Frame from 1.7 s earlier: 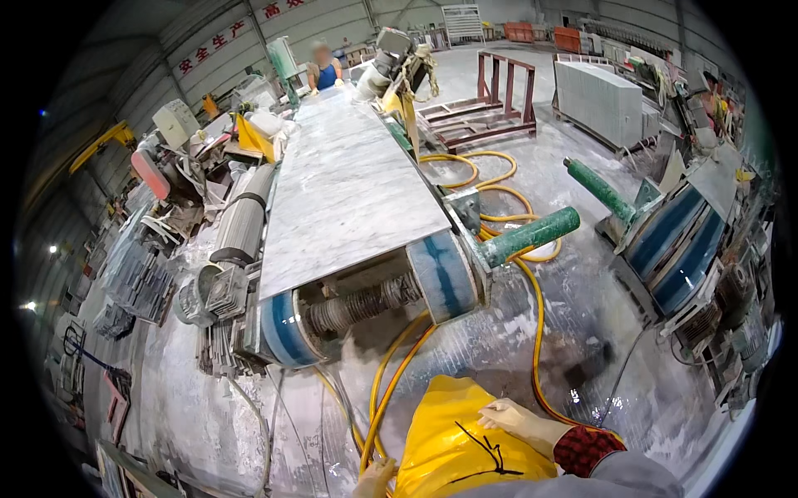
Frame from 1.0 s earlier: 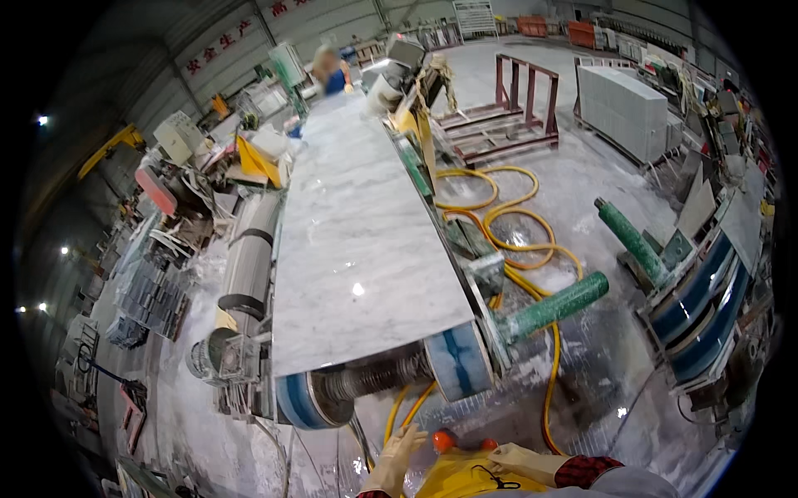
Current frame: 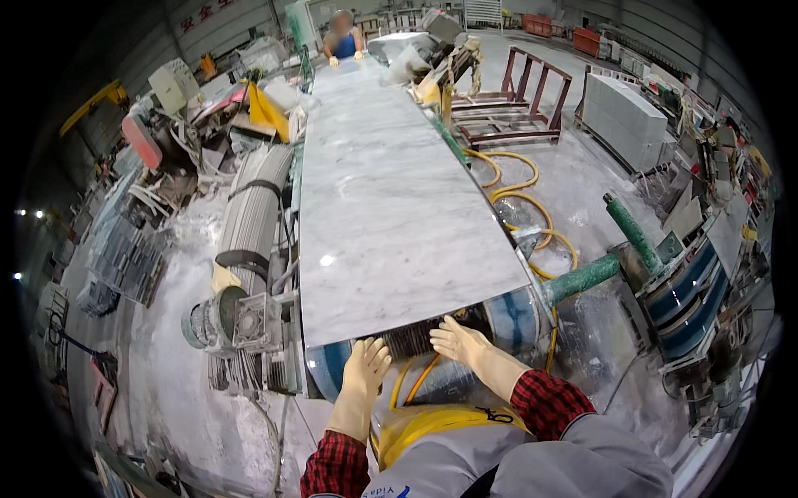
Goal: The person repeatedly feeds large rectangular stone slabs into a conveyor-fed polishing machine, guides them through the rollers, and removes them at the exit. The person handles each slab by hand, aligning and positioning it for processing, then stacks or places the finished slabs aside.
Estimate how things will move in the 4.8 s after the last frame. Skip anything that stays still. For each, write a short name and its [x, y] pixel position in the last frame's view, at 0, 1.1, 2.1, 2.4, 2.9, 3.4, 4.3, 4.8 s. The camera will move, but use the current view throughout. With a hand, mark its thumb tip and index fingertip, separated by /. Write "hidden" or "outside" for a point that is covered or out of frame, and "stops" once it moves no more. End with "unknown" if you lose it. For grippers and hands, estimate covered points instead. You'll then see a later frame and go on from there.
white marble slab: [409, 280] [391, 258] [426, 329] [435, 321] [477, 319] [627, 257] [680, 323] [684, 303]
left hand: [361, 343]/[374, 341] [352, 286]/[370, 298] [382, 408]/[395, 417] [394, 298]/[384, 273] [395, 303]/[380, 303] [554, 246]/[545, 253] [640, 312]/[625, 314] [656, 304]/[644, 314]
right hand: [449, 320]/[442, 326] [441, 258]/[441, 271] [466, 379]/[459, 384] [458, 386]/[454, 390] [465, 399]/[456, 388] [635, 308]/[626, 307] [684, 349]/[679, 359] [650, 370]/[652, 367]

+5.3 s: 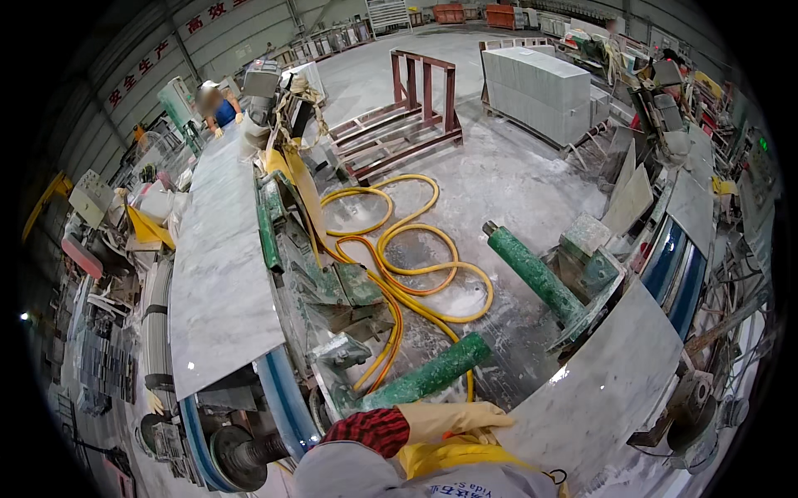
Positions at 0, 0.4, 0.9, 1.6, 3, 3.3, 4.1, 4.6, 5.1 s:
white marble slab: [598, 386] [658, 335] [680, 322] [694, 282] [669, 270] stops
white marble slab: [224, 330] [224, 330] [224, 330] [224, 330] [224, 330] [224, 330] [224, 330] [224, 330] [229, 355]
left hand: [516, 418]/[510, 427] [549, 381]/[545, 386] [570, 368]/[564, 383] [608, 319]/[610, 332] [307, 386]/[290, 371] [311, 410]/[294, 395] [317, 404]/[302, 387] [259, 440]/[248, 421] [216, 405]/[196, 386]
right hand: [557, 459]/[566, 445] [596, 461]/[607, 438] [609, 428]/[589, 430] [645, 372]/[633, 372] [587, 424]/[571, 429] [549, 401]/[534, 411] [420, 474]/[414, 482] [374, 473]/[378, 480] [292, 412]/[297, 405]

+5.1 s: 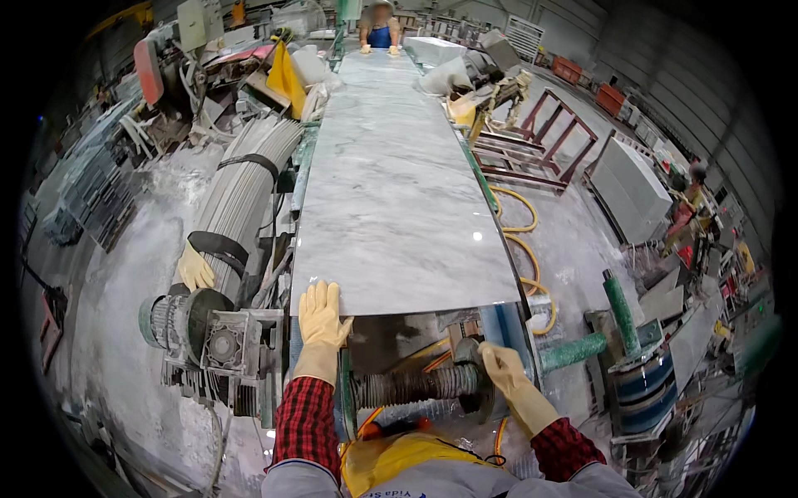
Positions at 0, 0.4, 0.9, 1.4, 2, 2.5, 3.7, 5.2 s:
left hand: [348, 319]/[334, 284] [339, 330]/[333, 295] [341, 325]/[335, 295] [342, 330]/[334, 299] [342, 332]/[333, 299] [340, 335]/[333, 303] [339, 341]/[331, 308] [344, 347]/[332, 316]
right hand: [486, 354]/[484, 348] [488, 315]/[495, 293] [494, 309]/[496, 292] [498, 307]/[501, 291] [500, 310]/[500, 295] [501, 312]/[503, 296] [504, 314]/[503, 303] [503, 321]/[502, 309]

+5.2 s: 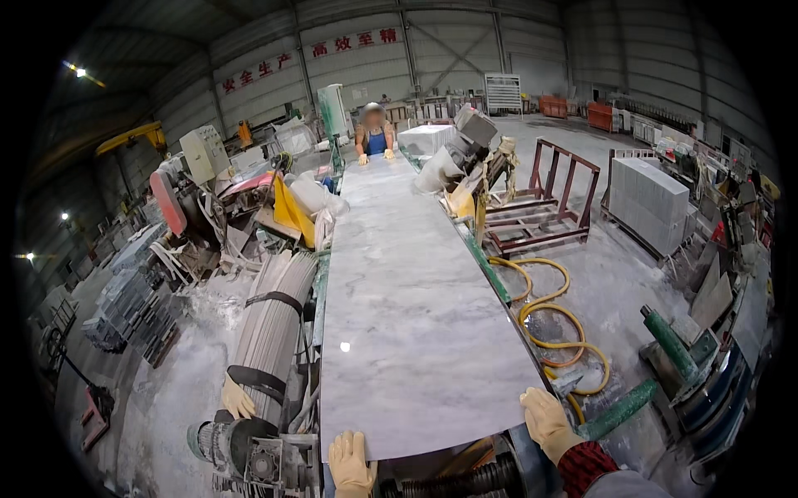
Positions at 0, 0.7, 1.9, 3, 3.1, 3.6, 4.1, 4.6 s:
white marble slab: [424, 396] [424, 401] [425, 404] [427, 408] [431, 408] [430, 411] stops
left hand: [375, 461]/[360, 436] [375, 464]/[360, 439] [375, 469]/[358, 442] [378, 473]/[361, 449] [377, 472]/[361, 447] [378, 475]/[362, 450] stops
right hand: [528, 409]/[525, 399] [531, 411]/[527, 402] [533, 415]/[529, 406] [535, 421]/[532, 411] stops

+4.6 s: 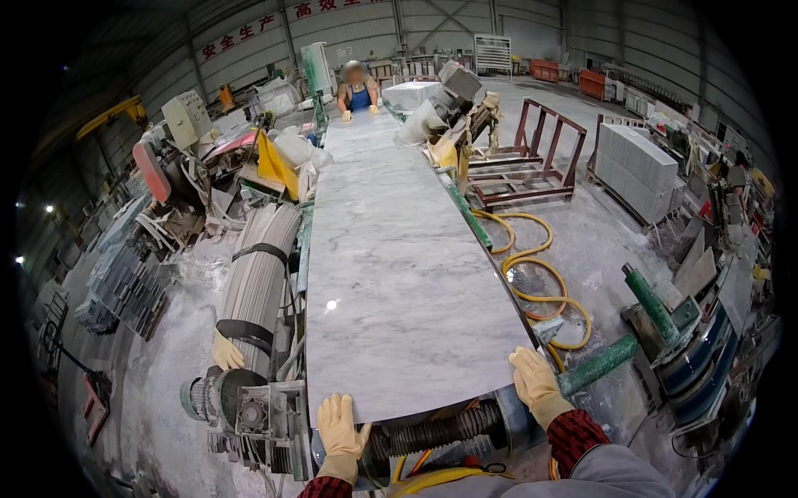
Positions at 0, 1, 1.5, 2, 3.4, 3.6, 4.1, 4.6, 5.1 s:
white marble slab: [411, 356] [415, 360] [417, 356] [415, 357] [419, 367] [415, 371] [427, 366] [430, 347] [427, 386]
left hand: [369, 424]/[347, 398] [370, 429]/[348, 400] [398, 428]/[390, 392] [397, 435]/[398, 393] [421, 412]/[431, 391] [415, 415]/[427, 392] [400, 406]/[418, 382] [384, 388]/[409, 360] [424, 438]/[440, 415]
right hand: [519, 369]/[515, 359] [518, 377]/[515, 366] [500, 402]/[501, 371] [501, 404]/[503, 376] [504, 409]/[516, 380] [503, 410]/[515, 383] [522, 416]/[530, 391] [472, 428]/[461, 404] [464, 425]/[458, 427]

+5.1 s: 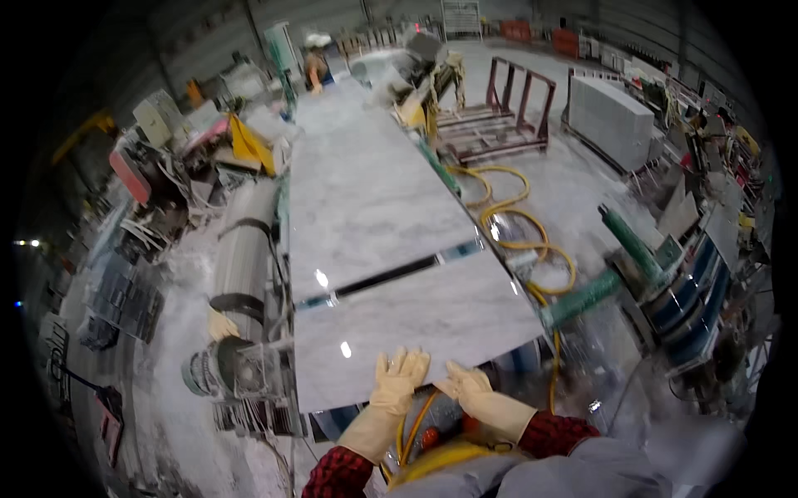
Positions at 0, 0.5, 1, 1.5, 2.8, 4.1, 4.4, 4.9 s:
white marble slab: [411, 326] [433, 374] [456, 369] [623, 298] [669, 337] [708, 285] [707, 280] [710, 275]
left hand: [415, 379]/[427, 354] [407, 385]/[401, 348] [394, 347]/[369, 337] [563, 276]/[545, 292] [649, 310]/[637, 319] [673, 296]/[669, 308] [672, 294]/[672, 299] [678, 283]/[678, 291]
right hand: [453, 363]/[448, 368] [472, 424]/[468, 431] [470, 425]/[465, 425] [643, 340]/[635, 341] [666, 397]/[655, 404] [694, 343]/[682, 341] [694, 339]/[685, 337] [700, 328]/[693, 325]

